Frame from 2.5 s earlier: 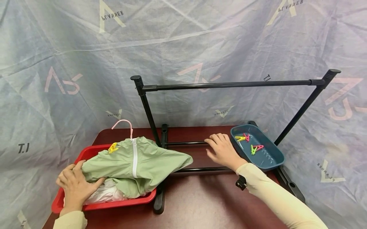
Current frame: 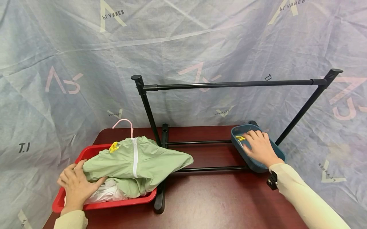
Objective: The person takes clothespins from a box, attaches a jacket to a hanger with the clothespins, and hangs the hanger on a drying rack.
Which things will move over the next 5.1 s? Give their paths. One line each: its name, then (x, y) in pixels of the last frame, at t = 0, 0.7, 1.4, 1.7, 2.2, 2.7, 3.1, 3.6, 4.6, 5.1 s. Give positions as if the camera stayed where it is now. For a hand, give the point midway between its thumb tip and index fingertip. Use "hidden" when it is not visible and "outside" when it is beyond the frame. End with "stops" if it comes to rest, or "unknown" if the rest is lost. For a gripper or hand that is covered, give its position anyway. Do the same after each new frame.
right hand: (245, 141) (254, 141) (256, 141) (256, 142) (255, 143) (255, 144) (256, 145) (255, 148) stops

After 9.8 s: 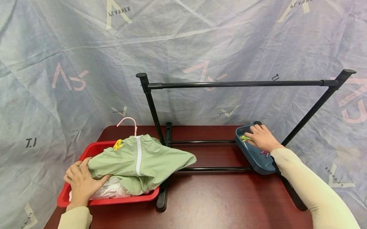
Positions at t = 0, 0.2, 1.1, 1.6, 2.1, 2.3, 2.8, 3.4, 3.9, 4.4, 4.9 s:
green clothespin: (245, 138) (244, 138) (238, 140) (235, 139) (231, 140) (230, 140) (228, 141) (225, 142) (222, 143) (221, 144) (219, 144)
right hand: (248, 139) (246, 139) (240, 140) (237, 141) (233, 142) (233, 142) (231, 143) (228, 144) (223, 144) stops

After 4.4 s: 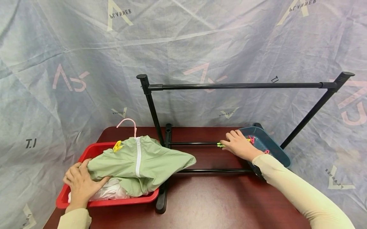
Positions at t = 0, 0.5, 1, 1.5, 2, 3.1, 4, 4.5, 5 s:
green clothespin: (221, 145) (218, 146) (216, 146) (212, 148) (208, 150) (199, 151) (192, 152) (189, 152) (186, 153)
right hand: (223, 147) (221, 148) (217, 149) (214, 150) (210, 151) (201, 154) (195, 155) (191, 156) (189, 156)

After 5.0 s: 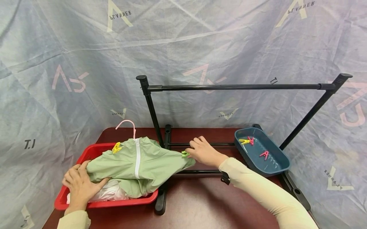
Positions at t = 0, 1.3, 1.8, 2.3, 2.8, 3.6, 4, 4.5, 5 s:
green clothespin: (185, 154) (178, 154) (175, 154) (173, 154) (172, 154) (172, 154) (173, 152) (175, 150) (175, 150)
right hand: (188, 157) (181, 157) (177, 156) (174, 155) (172, 155) (172, 153) (171, 152) (175, 152) (180, 154)

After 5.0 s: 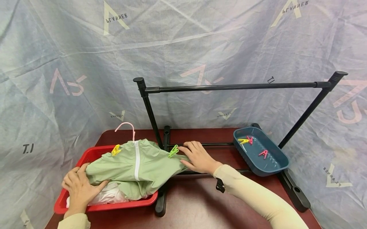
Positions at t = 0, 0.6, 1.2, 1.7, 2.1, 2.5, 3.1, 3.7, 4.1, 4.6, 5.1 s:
right hand: (179, 155) (181, 160) (179, 165) (178, 166) stops

